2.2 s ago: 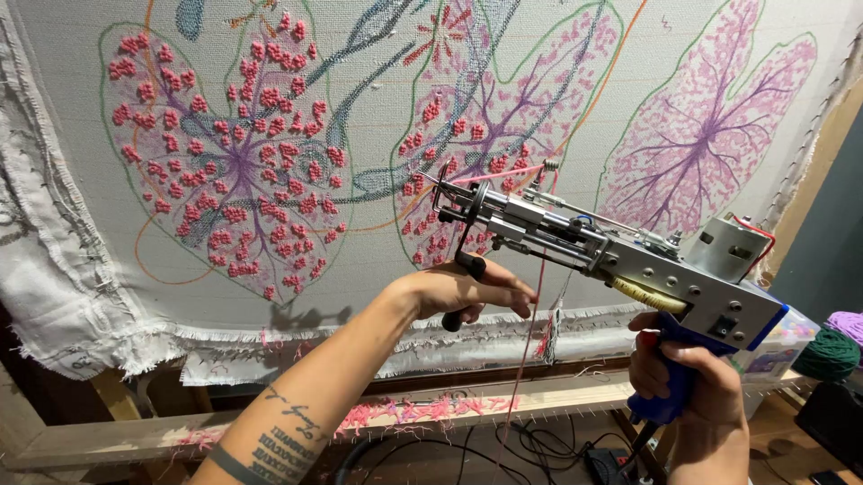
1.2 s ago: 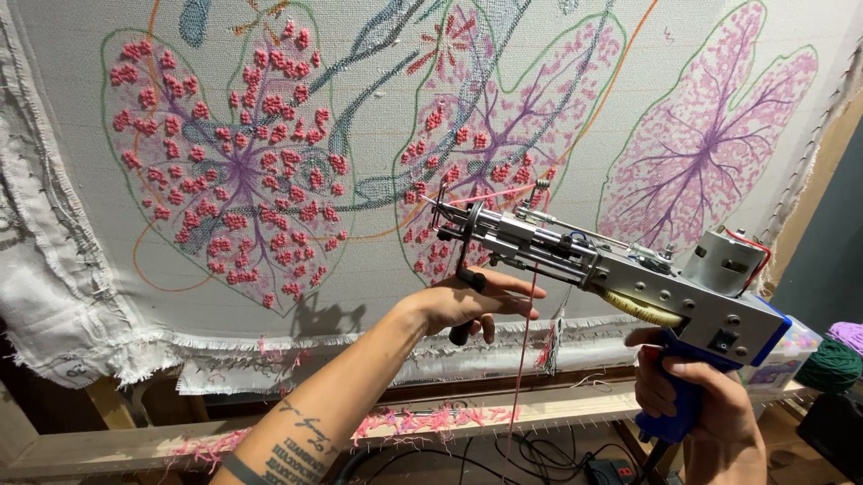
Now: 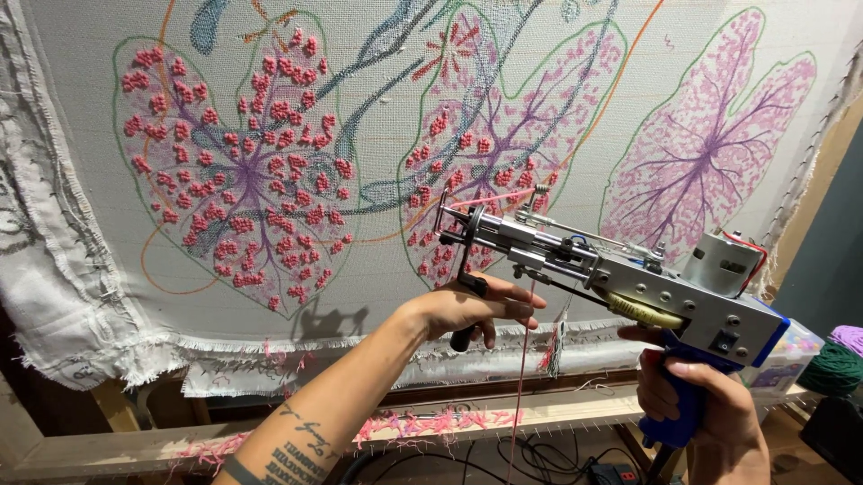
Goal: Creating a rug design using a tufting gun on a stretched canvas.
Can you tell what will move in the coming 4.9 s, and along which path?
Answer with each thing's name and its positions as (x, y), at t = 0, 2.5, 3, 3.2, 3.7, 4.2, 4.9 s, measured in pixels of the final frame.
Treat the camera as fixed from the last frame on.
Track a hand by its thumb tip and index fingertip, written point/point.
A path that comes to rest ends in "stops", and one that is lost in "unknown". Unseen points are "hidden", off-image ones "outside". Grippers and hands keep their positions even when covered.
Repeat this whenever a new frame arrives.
silver and blue tufting gun: (642, 290) (670, 316) (652, 274) (643, 249) (701, 268) (821, 339) (843, 324)
left hand: (518, 310)/(540, 304) (533, 364)/(544, 356) (551, 335)/(561, 338) (551, 318)/(564, 325) (595, 314)/(603, 315) (673, 338)/(679, 336) (701, 332)/(679, 321)

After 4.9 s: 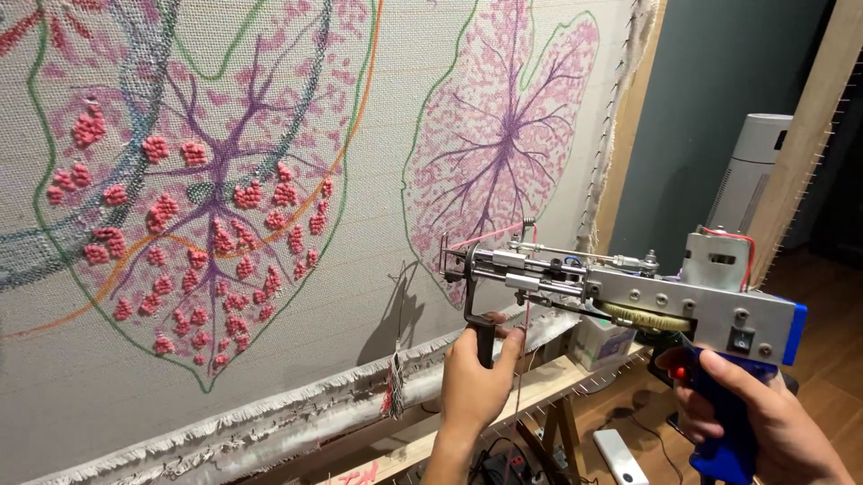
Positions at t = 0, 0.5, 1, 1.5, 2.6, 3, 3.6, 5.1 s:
silver and blue tufting gun: (636, 296) (644, 311) (600, 303) (597, 303) (628, 331) (620, 327) (576, 317) (540, 311)
left hand: (518, 332)/(502, 320) (515, 338)/(512, 322) (485, 331)/(490, 315) (483, 330)/(484, 316) (493, 339)/(478, 356) (485, 340)/(469, 355) (459, 327)/(443, 338) (447, 315)/(442, 317)
right hand: (707, 357)/(690, 370) (704, 371)/(686, 367) (665, 366)/(654, 358) (667, 375)/(634, 363) (667, 412)/(653, 397) (661, 409)/(649, 398) (611, 399)/(602, 381) (591, 392)/(584, 354)

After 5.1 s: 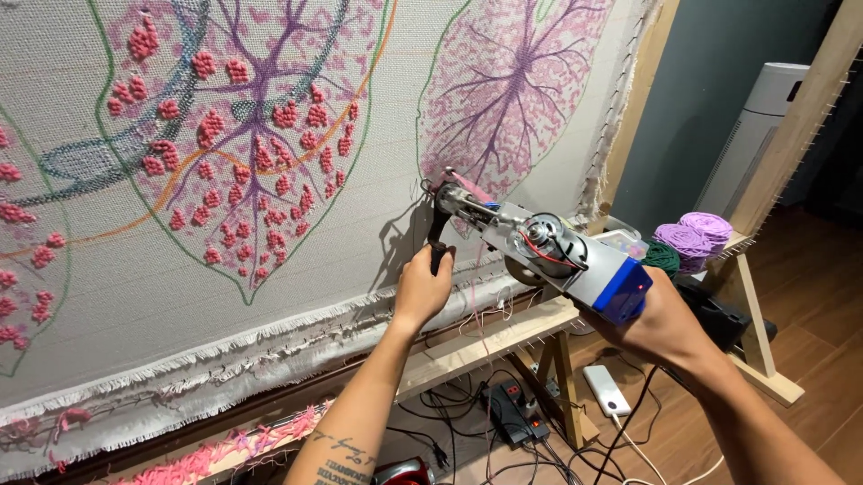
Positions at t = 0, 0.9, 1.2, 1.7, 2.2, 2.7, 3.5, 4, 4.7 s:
silver and blue tufting gun: (539, 247) (553, 230) (568, 236) (608, 258) (630, 262) (635, 268) (605, 279) (590, 263) (578, 261)
left hand: (449, 253)/(444, 256) (451, 243)/(439, 253) (483, 250)/(483, 249) (513, 278)/(523, 279) (524, 287)/(522, 291) (488, 285)/(477, 264) (429, 174)/(425, 172) (509, 283)/(501, 267) (511, 282)/(509, 281)
right hand: (584, 317)/(580, 284) (570, 302)/(563, 302) (597, 311)/(598, 316) (641, 343)/(638, 346) (663, 351)/(646, 346) (667, 354)/(646, 339) (638, 361)/(631, 353) (623, 345)/(624, 347) (609, 338)/(612, 341)

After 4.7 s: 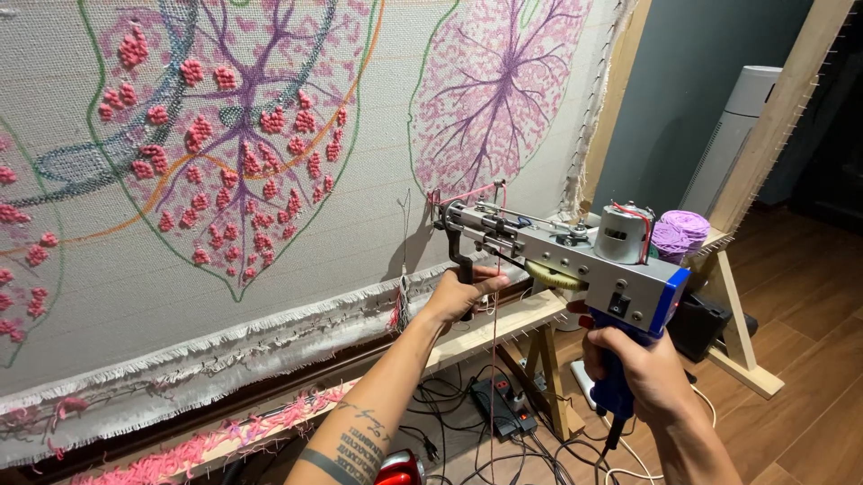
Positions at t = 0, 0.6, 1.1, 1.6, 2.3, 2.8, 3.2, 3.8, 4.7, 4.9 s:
silver and blue tufting gun: (566, 260) (534, 244) (541, 239) (598, 257) (577, 259) (539, 245) (537, 240) (567, 241) (612, 271) (627, 266)
left hand: (503, 281)/(501, 280) (488, 260)/(485, 260) (491, 256)/(491, 256) (516, 277)/(527, 279) (507, 289)/(510, 288) (488, 261)/(489, 257) (481, 257)/(477, 258) (488, 262)/(499, 246) (525, 287)/(533, 283) (491, 254)/(482, 251)
right hand: (595, 333)/(598, 337) (553, 312)/(555, 319) (567, 305)/(566, 318) (633, 335)/(632, 339) (606, 335)/(608, 342) (564, 314)/(563, 322) (558, 308)/(546, 308) (591, 316)/(595, 324) (651, 354)/(627, 330) (664, 349)/(639, 325)

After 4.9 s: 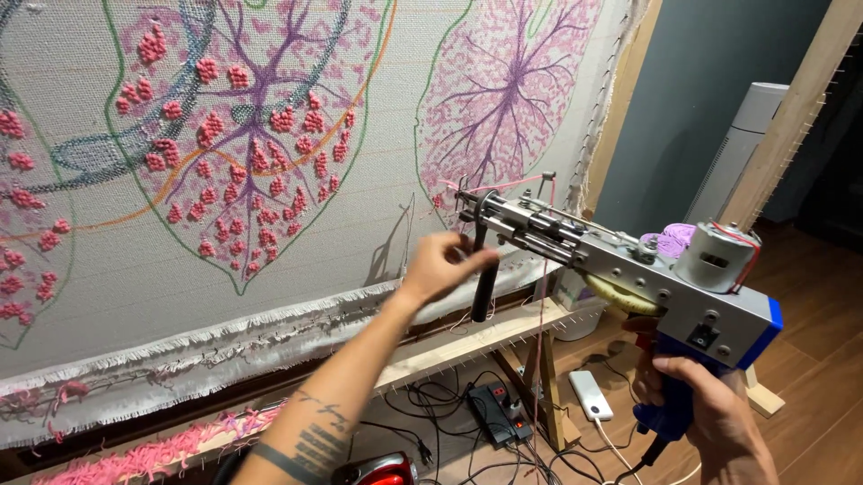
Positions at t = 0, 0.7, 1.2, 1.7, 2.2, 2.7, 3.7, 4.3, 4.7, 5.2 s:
silver and blue tufting gun: (627, 276) (605, 273) (581, 255) (580, 281) (611, 278) (628, 280) (631, 290) (622, 273) (607, 270) (567, 259)
left hand: (492, 260)/(484, 257) (429, 222)/(424, 220) (477, 262)/(466, 247) (495, 289)/(498, 292) (491, 308)/(512, 277) (520, 301)/(528, 296) (524, 315)/(525, 314) (516, 284)/(512, 287) (514, 283)/(501, 284) (483, 264)/(465, 268)
right hand: (662, 360)/(637, 335) (633, 362)/(613, 352) (637, 345)/(599, 316) (654, 360)/(612, 339) (668, 351)/(633, 337) (674, 345)/(644, 336) (682, 356)/(646, 334) (661, 350)/(642, 332) (642, 345)/(635, 337) (595, 328)/(594, 330)

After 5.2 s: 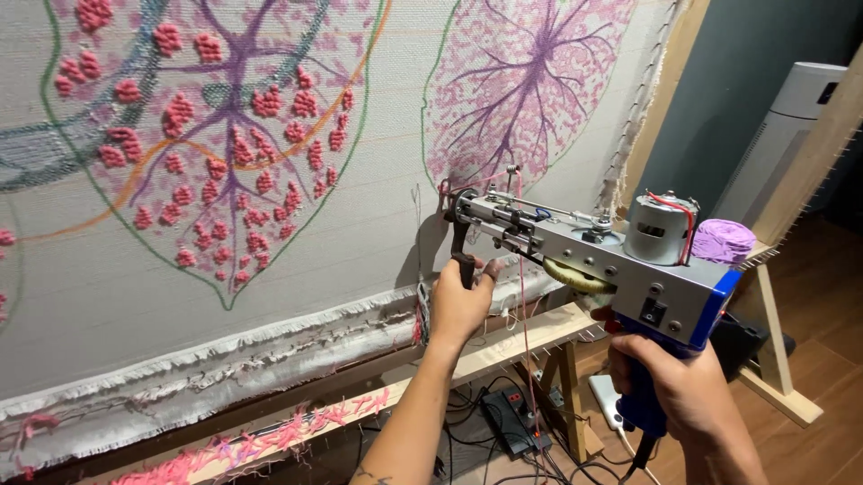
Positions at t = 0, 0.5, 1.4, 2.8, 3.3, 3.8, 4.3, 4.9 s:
silver and blue tufting gun: (591, 260) (580, 258) (601, 246) (663, 262) (654, 266) (652, 268) (619, 263) (585, 259)
left hand: (498, 264)/(477, 267) (473, 256)/(459, 269) (498, 255)/(497, 250) (520, 321)/(545, 273) (531, 306)/(562, 276) (554, 287)/(560, 289) (537, 303)/(532, 302) (527, 275)/(528, 275)
right hand: (623, 338)/(621, 339) (604, 337)/(600, 342) (637, 330)/(634, 334) (718, 356)/(694, 336) (710, 359)/(682, 346) (704, 360)/(668, 341) (667, 351)/(656, 348) (627, 341)/(625, 348)

